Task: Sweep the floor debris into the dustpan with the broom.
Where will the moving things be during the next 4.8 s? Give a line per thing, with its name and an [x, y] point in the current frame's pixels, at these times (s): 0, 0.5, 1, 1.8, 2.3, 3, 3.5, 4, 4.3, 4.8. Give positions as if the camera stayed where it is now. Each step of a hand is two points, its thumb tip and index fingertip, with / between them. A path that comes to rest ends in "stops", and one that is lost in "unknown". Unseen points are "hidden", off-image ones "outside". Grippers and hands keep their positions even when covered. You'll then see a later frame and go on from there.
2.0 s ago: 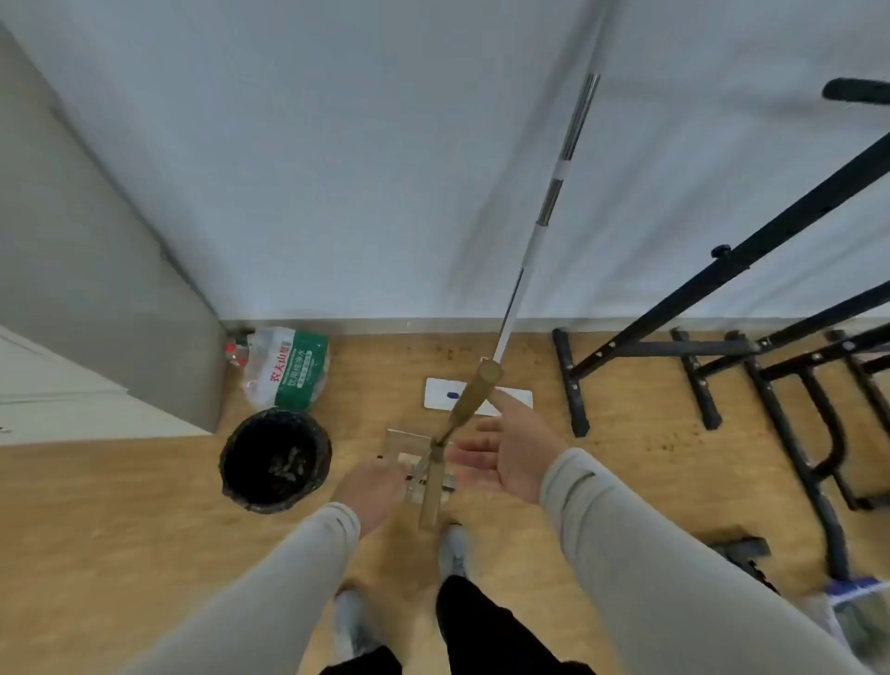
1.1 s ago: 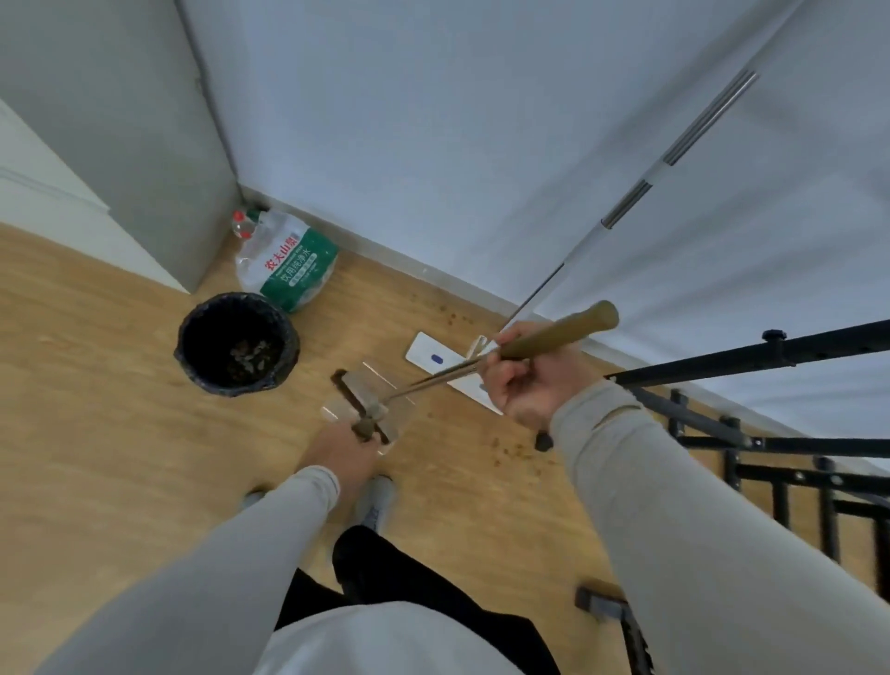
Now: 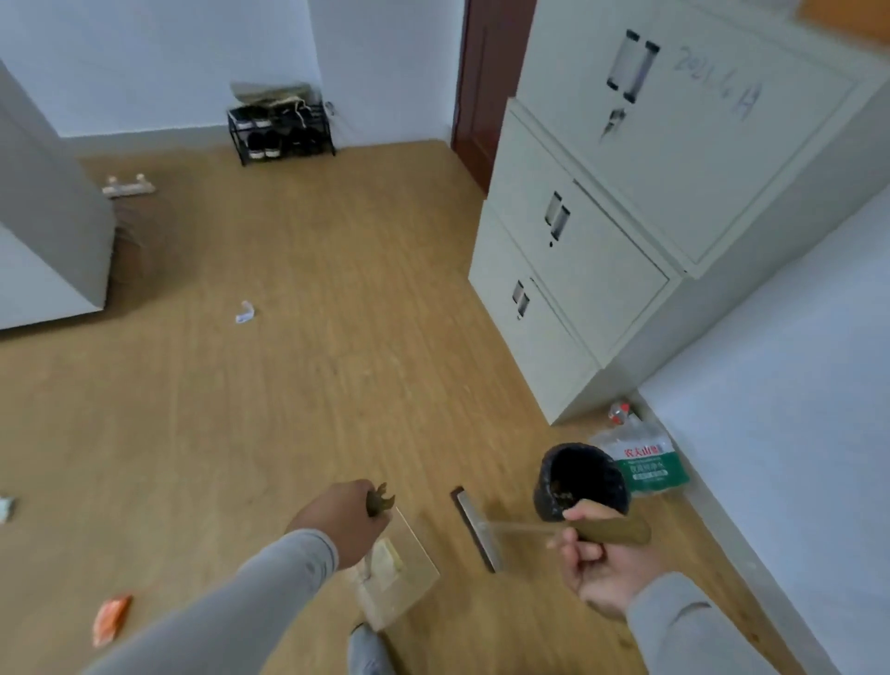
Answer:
long-handled broom: [535, 527] [439, 374] [442, 250] [377, 123] [396, 92] [354, 69] [351, 61] [355, 75] [348, 84] [350, 74]
clear long-handled dustpan: [391, 568] [308, 403] [347, 246] [311, 124] [336, 80] [299, 66] [290, 54] [300, 56] [298, 59] [298, 63]
left hand: [389, 507]/[377, 515] [288, 375]/[281, 381] [314, 226]/[307, 234] [291, 112]/[286, 119] [317, 72]/[311, 78] [284, 60]/[281, 67] [275, 51]/[272, 55] [286, 54]/[282, 57] [284, 57]/[280, 60] [288, 63]/[284, 66]
right hand: [557, 521]/[566, 526] [446, 409]/[449, 421] [456, 276]/[454, 275] [388, 138]/[385, 132] [404, 100]/[402, 95] [364, 73]/[362, 69] [357, 64]/[356, 61] [360, 75]/[358, 80] [357, 78]/[358, 88] [358, 72]/[358, 80]

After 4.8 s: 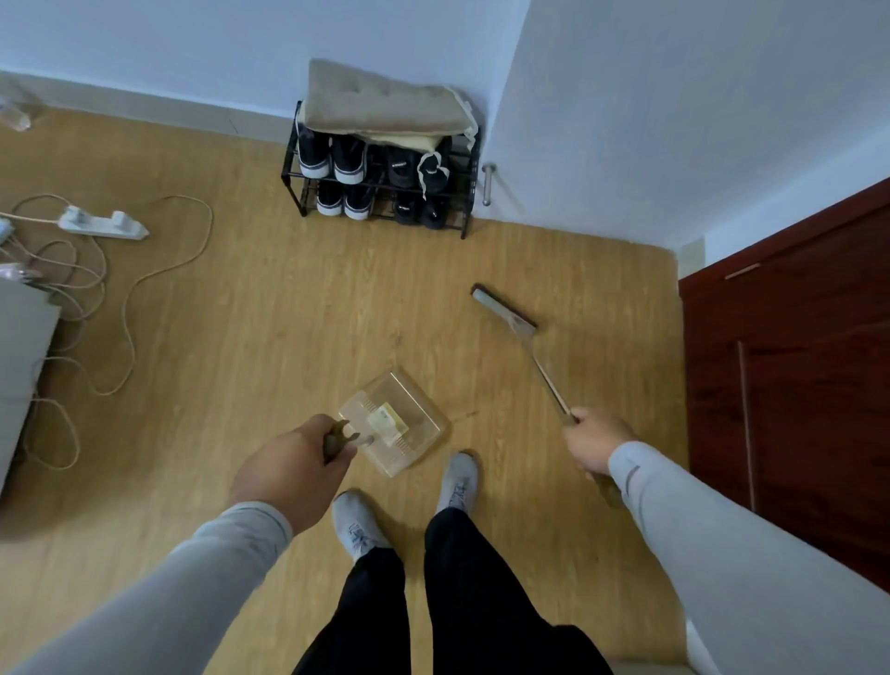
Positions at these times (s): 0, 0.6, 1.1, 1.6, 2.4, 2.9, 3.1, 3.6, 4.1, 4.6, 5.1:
long-handled broom: [548, 380] [596, 446] [541, 452] [575, 428] [554, 456] [570, 467] [589, 471] [483, 535] [576, 432] [502, 473] [429, 359]
clear long-handled dustpan: [391, 423] [410, 421] [445, 402] [437, 400] [428, 401] [422, 412] [409, 437] [391, 456] [423, 424] [390, 428] [301, 412]
left hand: [352, 440]/[336, 444] [388, 428]/[374, 429] [422, 404]/[407, 405] [416, 403]/[402, 402] [414, 401]/[399, 401] [398, 411]/[384, 412] [386, 448]/[367, 446] [366, 470]/[348, 467] [401, 426]/[384, 427] [374, 433]/[358, 437] [273, 416]/[258, 429]
right hand: [571, 427]/[559, 431] [680, 527]/[669, 495] [555, 526]/[549, 517] [603, 500]/[594, 482] [572, 516]/[565, 509] [625, 557]/[612, 516] [615, 535]/[606, 542] [535, 629]/[521, 597] [576, 484]/[572, 486] [573, 567]/[555, 539] [468, 417]/[458, 407]

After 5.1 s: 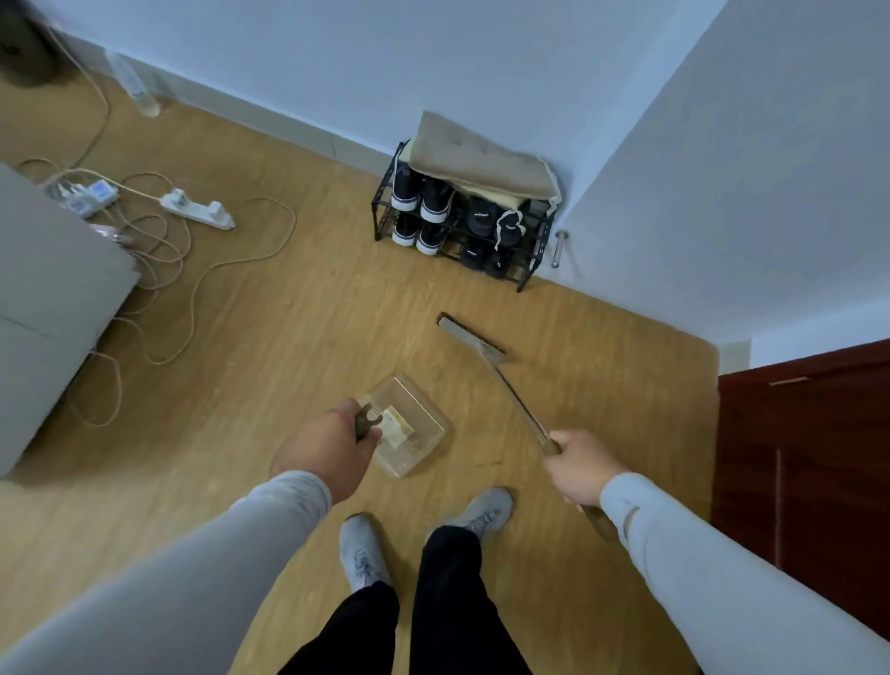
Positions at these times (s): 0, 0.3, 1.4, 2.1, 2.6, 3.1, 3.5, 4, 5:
long-handled broom: [519, 401] [496, 383] [493, 433] [504, 418] [446, 445] [459, 430] [410, 443] [406, 324] [286, 294]
clear long-handled dustpan: [400, 425] [397, 403] [379, 403] [373, 402] [335, 429] [325, 435] [292, 448] [240, 400] [197, 347]
left hand: [375, 423]/[359, 432] [367, 398]/[349, 403] [361, 393]/[345, 397] [356, 397]/[341, 402] [306, 444]/[289, 452] [301, 441]/[282, 447] [266, 452]/[253, 458] [197, 409]/[182, 420] [154, 374]/[140, 381]
right hand: [553, 465]/[536, 453] [538, 440]/[529, 418] [566, 492]/[550, 462] [573, 477]/[562, 446] [477, 515]/[474, 504] [490, 497]/[482, 473] [476, 493]/[479, 463] [434, 367]/[429, 360] [340, 331]/[335, 324]

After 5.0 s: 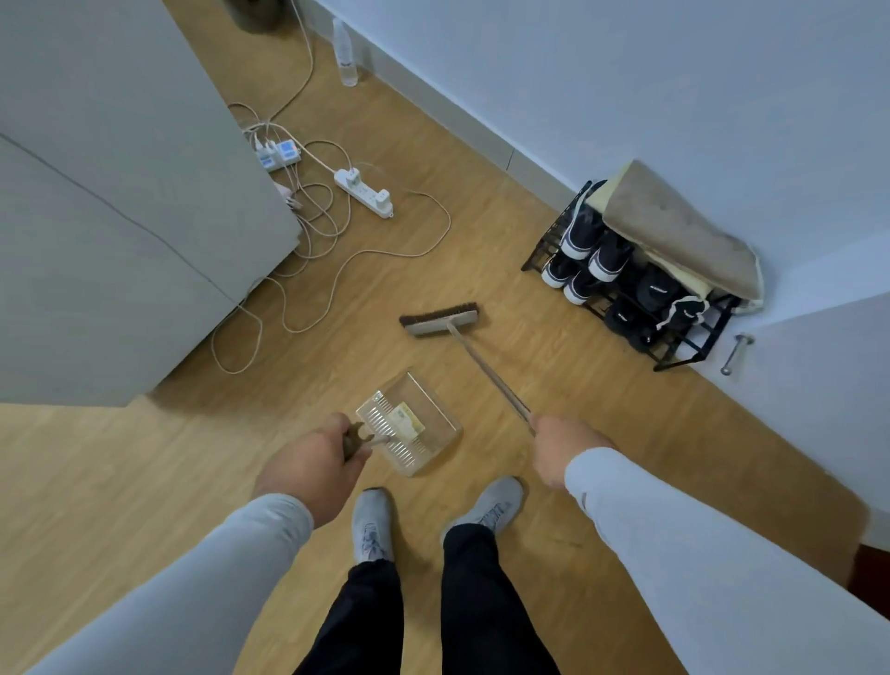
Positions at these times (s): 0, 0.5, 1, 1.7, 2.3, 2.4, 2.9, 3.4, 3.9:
long-handled broom: [495, 377] [552, 465] [477, 470] [460, 486] [505, 412] [479, 399] [483, 465] [486, 351] [462, 462]
clear long-handled dustpan: [407, 422] [377, 436] [377, 422] [371, 429] [331, 435] [330, 433] [314, 429] stops
left hand: [365, 441]/[350, 442] [352, 431]/[336, 430] [354, 416]/[337, 414] [352, 417]/[338, 413] [285, 434]/[269, 435] [280, 439]/[261, 441] [280, 432]/[264, 433] [282, 426]/[267, 427] [283, 425]/[266, 429]
right hand: [552, 450]/[533, 425] [618, 549]/[607, 517] [483, 563]/[486, 543] [486, 580]/[479, 548] [521, 485]/[521, 458] [494, 466]/[496, 437] [581, 550]/[542, 497] [514, 407]/[502, 402] [523, 570]/[508, 515]

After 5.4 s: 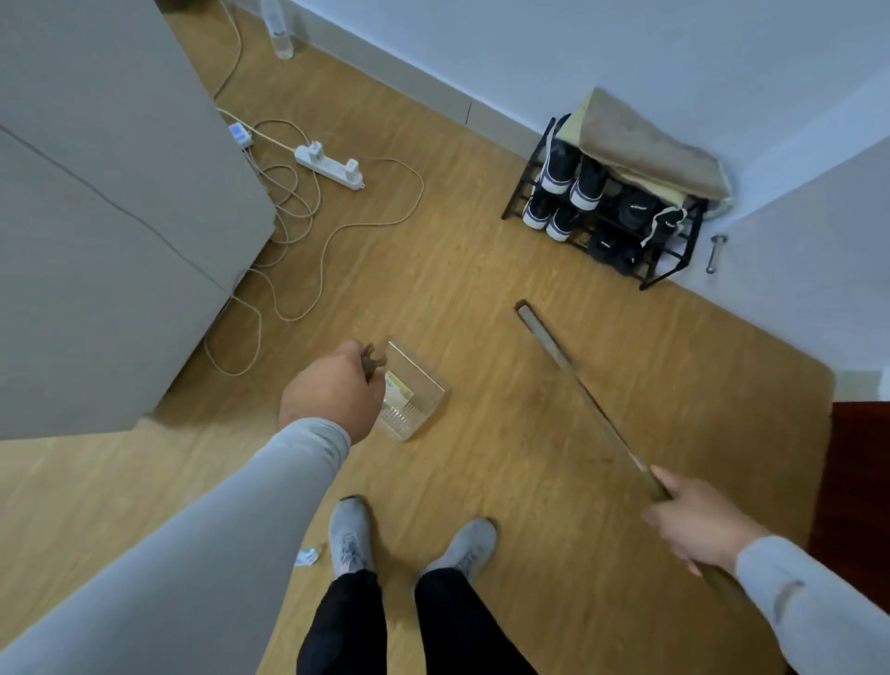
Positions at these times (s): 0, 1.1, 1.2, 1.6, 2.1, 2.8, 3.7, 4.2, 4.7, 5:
long-handled broom: [602, 416] [467, 432] [446, 458] [457, 472] [462, 553] outside outside outside outside outside
clear long-handled dustpan: [400, 391] [356, 422] [352, 423] [322, 429] [189, 613] outside outside outside outside outside
crumpled white-blue paper scrap: [306, 557] [306, 557] [306, 557] [306, 557] [306, 557] [306, 557] [306, 557] outside outside outside
left hand: [376, 365]/[356, 372] [333, 412]/[316, 416] [331, 415]/[314, 416] [296, 423]/[281, 423] [122, 597]/[107, 603] outside outside outside outside outside
right hand: [661, 522]/[642, 482] [496, 516]/[491, 496] [493, 556]/[482, 514] [541, 602]/[531, 521] [492, 653]/[511, 582] outside outside outside outside outside

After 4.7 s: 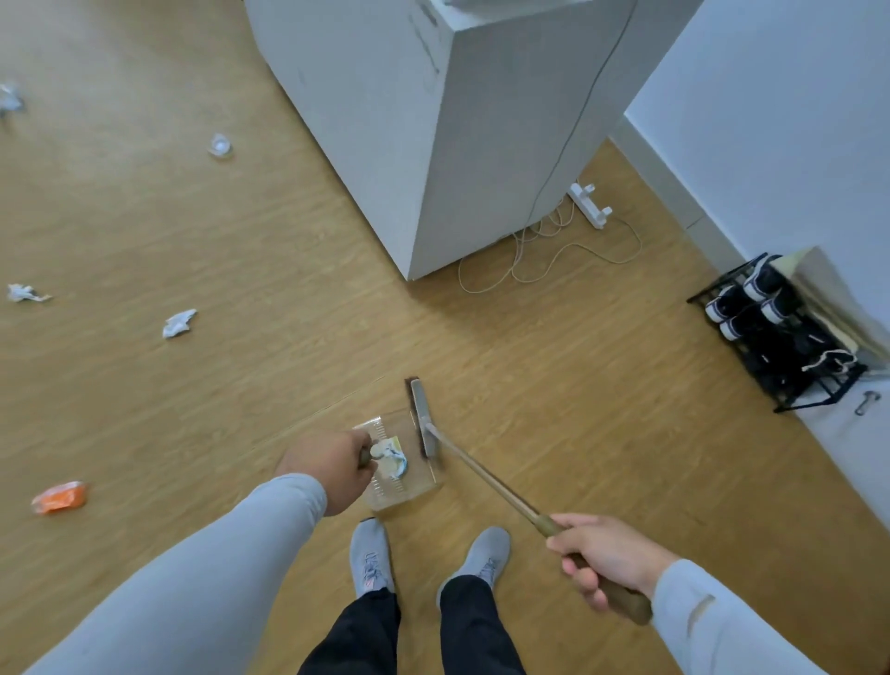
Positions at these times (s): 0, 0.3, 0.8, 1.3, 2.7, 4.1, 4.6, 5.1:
long-handled broom: [489, 479] [465, 436] [348, 355] [321, 253] [396, 586] [215, 542] [174, 382] [54, 240]
clear long-handled dustpan: [395, 459] [306, 461] [156, 425] [141, 321] [150, 505] [90, 507] outside outside
crumpled white-blue paper scrap: [395, 462] [311, 458] [158, 424] [144, 322] [150, 509] hidden outside outside
left hand: [372, 456]/[366, 456] [229, 478]/[232, 459] [67, 496]/[57, 483] [17, 383]/[8, 385] [114, 492]/[112, 487] [62, 501]/[69, 496] outside outside
right hand: [553, 548]/[539, 534] [522, 490]/[516, 460] [411, 396]/[396, 380] [378, 279]/[361, 272] outside/[426, 668] outside/[277, 619] [189, 452]/[229, 417] [85, 270]/[117, 257]

